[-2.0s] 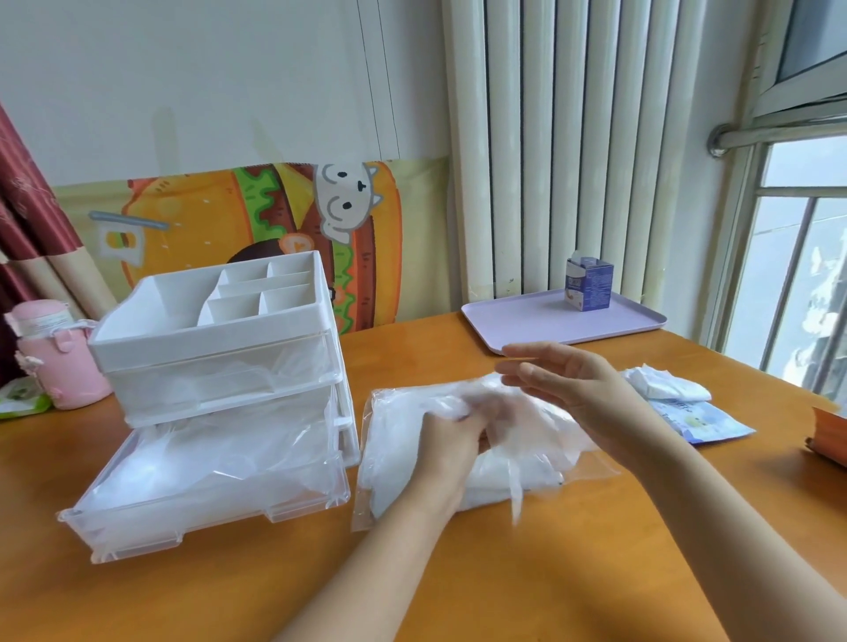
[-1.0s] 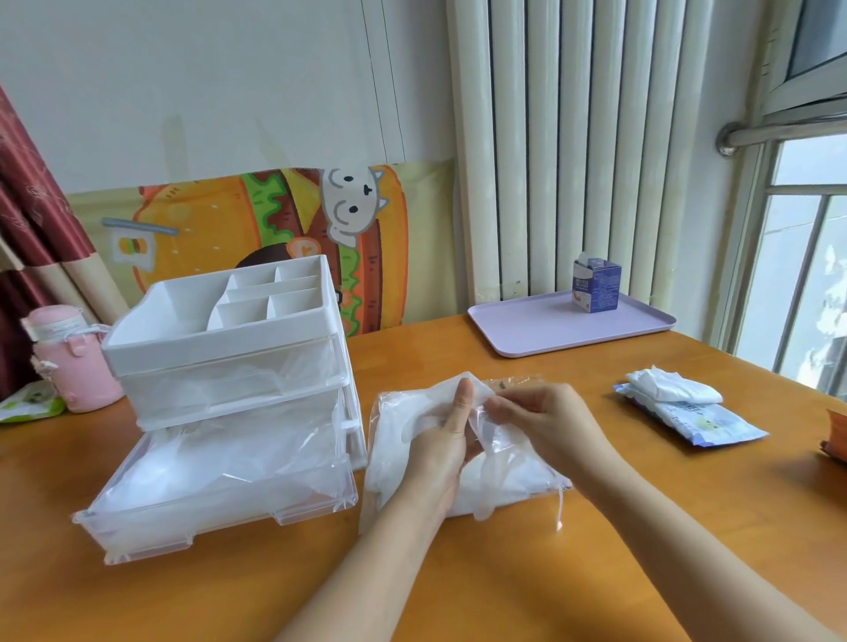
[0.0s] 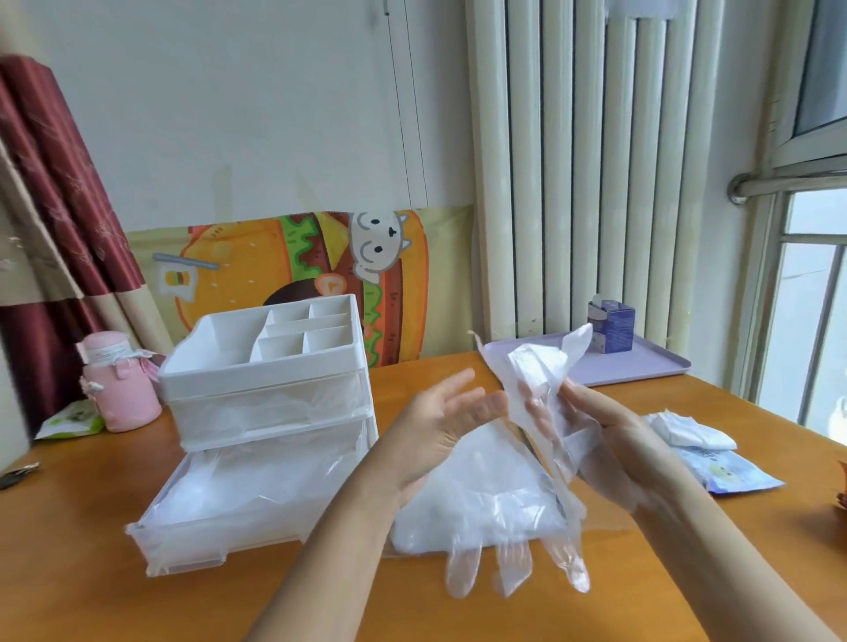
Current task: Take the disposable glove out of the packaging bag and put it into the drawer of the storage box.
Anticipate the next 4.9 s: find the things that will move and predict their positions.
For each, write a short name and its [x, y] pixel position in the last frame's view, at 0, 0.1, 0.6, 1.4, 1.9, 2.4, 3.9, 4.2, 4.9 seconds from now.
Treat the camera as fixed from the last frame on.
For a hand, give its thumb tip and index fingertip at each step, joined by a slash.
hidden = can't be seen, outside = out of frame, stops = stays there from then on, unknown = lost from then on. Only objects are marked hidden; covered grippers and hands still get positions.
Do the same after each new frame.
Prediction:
clear disposable plastic glove: [549, 410] [534, 421] [415, 471] [281, 486] [255, 486] [283, 486] [273, 481] stops
left hand: [513, 401]/[484, 368] [502, 402]/[493, 394] [370, 424]/[401, 411] [227, 444]/[189, 459] [203, 448]/[188, 439] [278, 498]/[280, 456] [417, 437]/[386, 476] [480, 517]/[461, 475] [454, 444]/[487, 484]
right hand: [559, 377]/[530, 379] [536, 385]/[505, 386] [415, 423]/[396, 404] [326, 400]/[342, 389] [252, 489]/[278, 477] [289, 479]/[277, 451] [471, 474]/[495, 467] [490, 534]/[474, 475] [486, 475]/[491, 482]

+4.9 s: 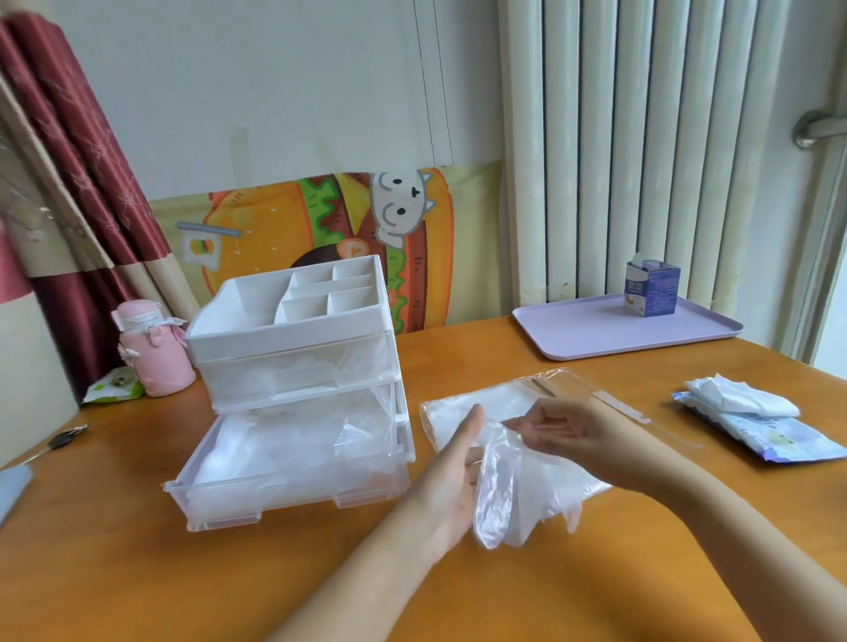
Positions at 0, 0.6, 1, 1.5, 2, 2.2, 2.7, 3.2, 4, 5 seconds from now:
clear disposable plastic glove: [523, 483] [493, 444] [458, 469] [373, 419] [320, 449] [302, 449] [296, 453] [308, 453] [302, 448] [330, 444]
left hand: [488, 407]/[522, 448] [478, 381]/[496, 364] [371, 359]/[383, 336] [316, 357]/[320, 361] [255, 421]/[222, 443] [243, 428]/[225, 436] [230, 430]/[239, 423] [290, 447]/[293, 456] [302, 465]/[313, 441] [320, 440]/[291, 432]
right hand: [521, 440]/[526, 447] [510, 459]/[491, 448] [494, 447]/[493, 451] [414, 415]/[413, 404] [344, 391]/[363, 398] [322, 385]/[337, 389] [289, 444]/[319, 410] [316, 417]/[314, 412] [287, 440]/[290, 423] [347, 476]/[338, 421]

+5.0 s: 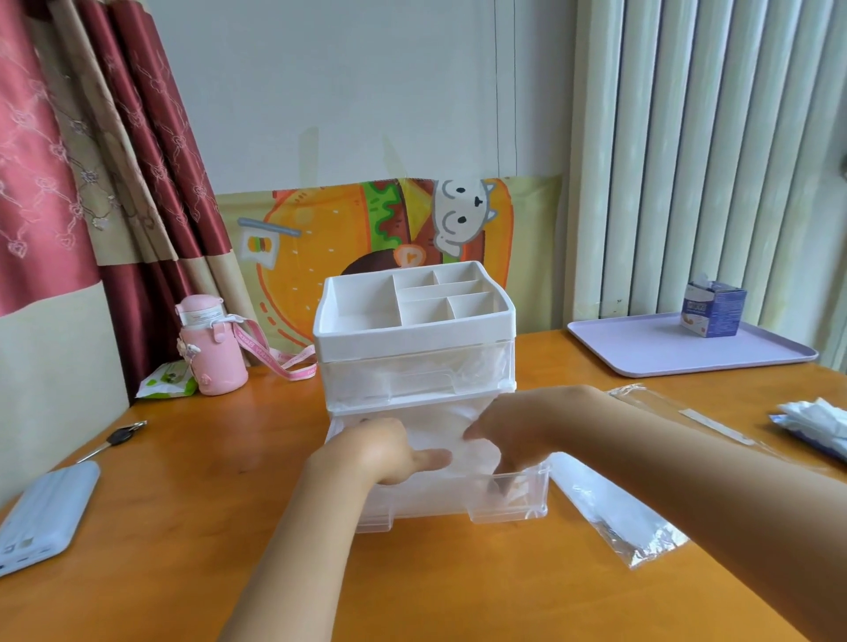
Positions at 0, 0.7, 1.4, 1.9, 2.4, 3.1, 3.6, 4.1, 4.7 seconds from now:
clear disposable plastic glove: [453, 453] [417, 451] [417, 451] [417, 451] [417, 451] [417, 451] hidden hidden hidden
clear disposable plastic glove: hidden hidden hidden [705, 406] [698, 430] [628, 491] [520, 441] [438, 448] [406, 457]
left hand: [452, 448]/[401, 438] [666, 441]/[629, 461] [721, 513]/[618, 447] [713, 502]/[610, 454] [720, 390]/[694, 399] [739, 380]/[733, 394] [525, 347]/[523, 361] [374, 401]/[362, 413] [353, 413]/[348, 413]
right hand: [483, 487]/[453, 429] [689, 450]/[695, 436] [732, 483]/[708, 462] [764, 385]/[752, 397] [786, 374]/[717, 365] [806, 374]/[681, 388] [632, 389]/[621, 413] [485, 371]/[516, 378] [412, 455]/[408, 423]

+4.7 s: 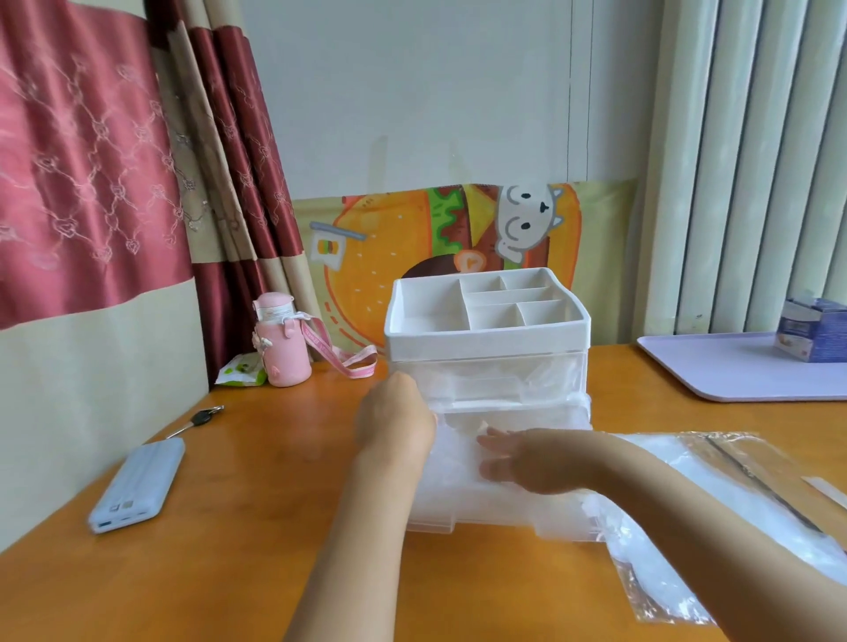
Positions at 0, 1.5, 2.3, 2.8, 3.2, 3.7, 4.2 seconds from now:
clear disposable plastic glove: [461, 463] [491, 459] [489, 462] [487, 459] [415, 451] stops
clear plastic bag of gloves: [721, 516] [721, 516] [721, 516] [721, 516] [721, 516] [747, 521] [725, 518]
left hand: [416, 414]/[411, 414] [486, 460]/[476, 451] [485, 480]/[454, 430] [499, 479]/[464, 446] [679, 417]/[651, 443] [752, 525]/[682, 470] [728, 520]/[671, 471]
right hand: [475, 462]/[469, 429] [505, 475]/[497, 418] [514, 501]/[512, 459] [513, 455]/[485, 422] [755, 408]/[833, 449] outside/[841, 531] [833, 540]/[822, 536]

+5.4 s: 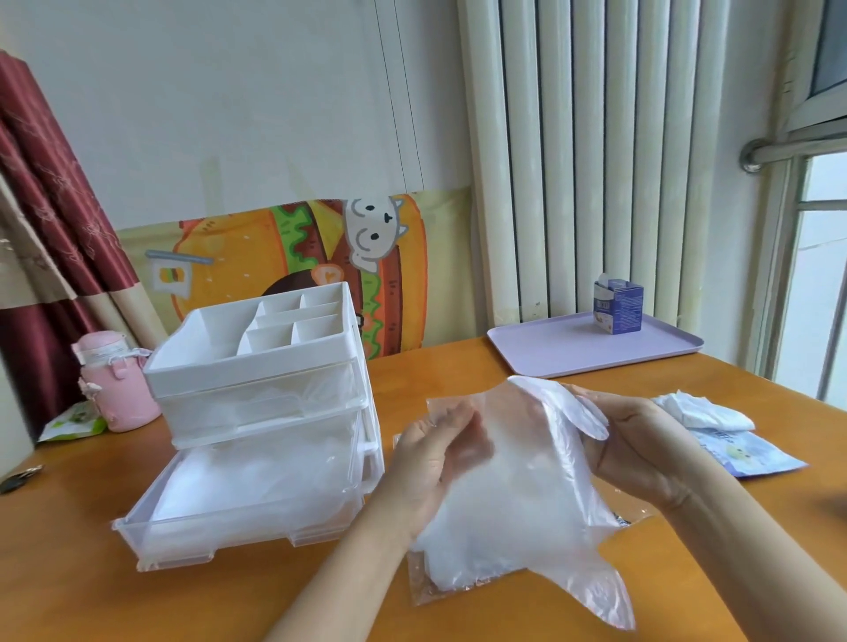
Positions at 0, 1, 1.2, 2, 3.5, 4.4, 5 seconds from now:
clear disposable plastic glove: [529, 483] [403, 470] [393, 474] [312, 461] [316, 463] [320, 468] [261, 475]
left hand: [476, 403]/[488, 415] [335, 360]/[348, 392] [304, 364]/[318, 392] [218, 423]/[199, 441] [261, 489]/[286, 454] [274, 501]/[281, 470] [333, 411]/[319, 436]
right hand: [561, 397]/[528, 394] [489, 395]/[451, 425] [429, 457]/[427, 454] [281, 409]/[256, 419] [283, 482]/[294, 446] [279, 478]/[289, 432] [418, 388]/[459, 418]

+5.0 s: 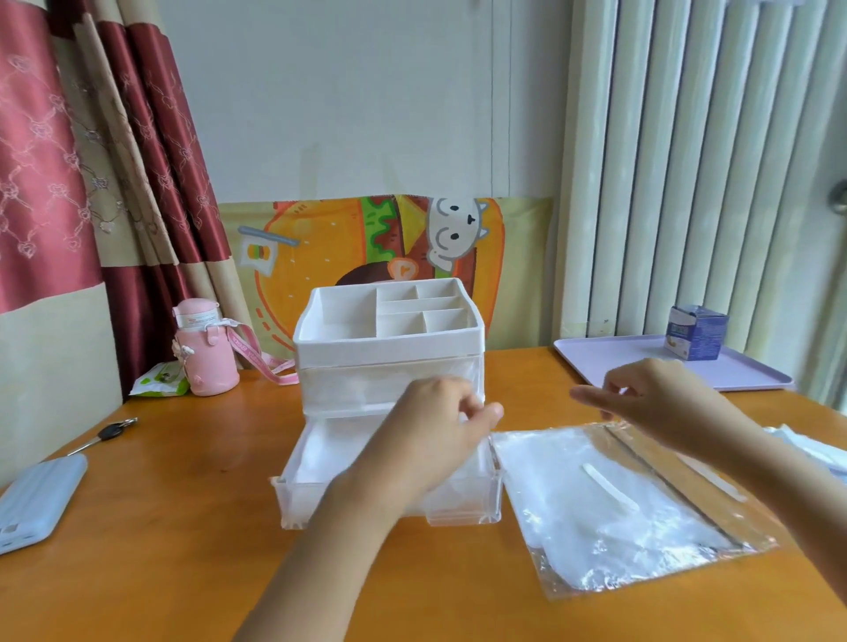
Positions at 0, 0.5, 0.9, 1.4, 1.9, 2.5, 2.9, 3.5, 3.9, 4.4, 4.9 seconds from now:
clear disposable plastic glove: hidden hidden hidden hidden hidden hidden hidden [743, 492] [767, 559] [697, 474] [559, 472]
clear plastic bag of gloves: [625, 500] [625, 500] [641, 495] [637, 497] [633, 500] [635, 499] [641, 492] [641, 535] stops
left hand: [503, 402]/[481, 424] [640, 510]/[614, 470] [669, 524]/[591, 462] [658, 515]/[585, 454] [642, 504]/[563, 456] [624, 487]/[565, 445] [641, 505]/[572, 454] [676, 442]/[634, 426] [712, 481]/[737, 496] [641, 396]/[644, 410] [502, 358]/[501, 392]
right hand: [571, 391]/[611, 425] [718, 491]/[687, 495] [660, 499]/[658, 486] [677, 499]/[697, 510] [698, 514]/[684, 515] [696, 501]/[693, 514] [713, 450]/[703, 471] [749, 385]/[733, 396] [732, 401]/[731, 422] [724, 398]/[669, 413] [640, 453]/[580, 458]

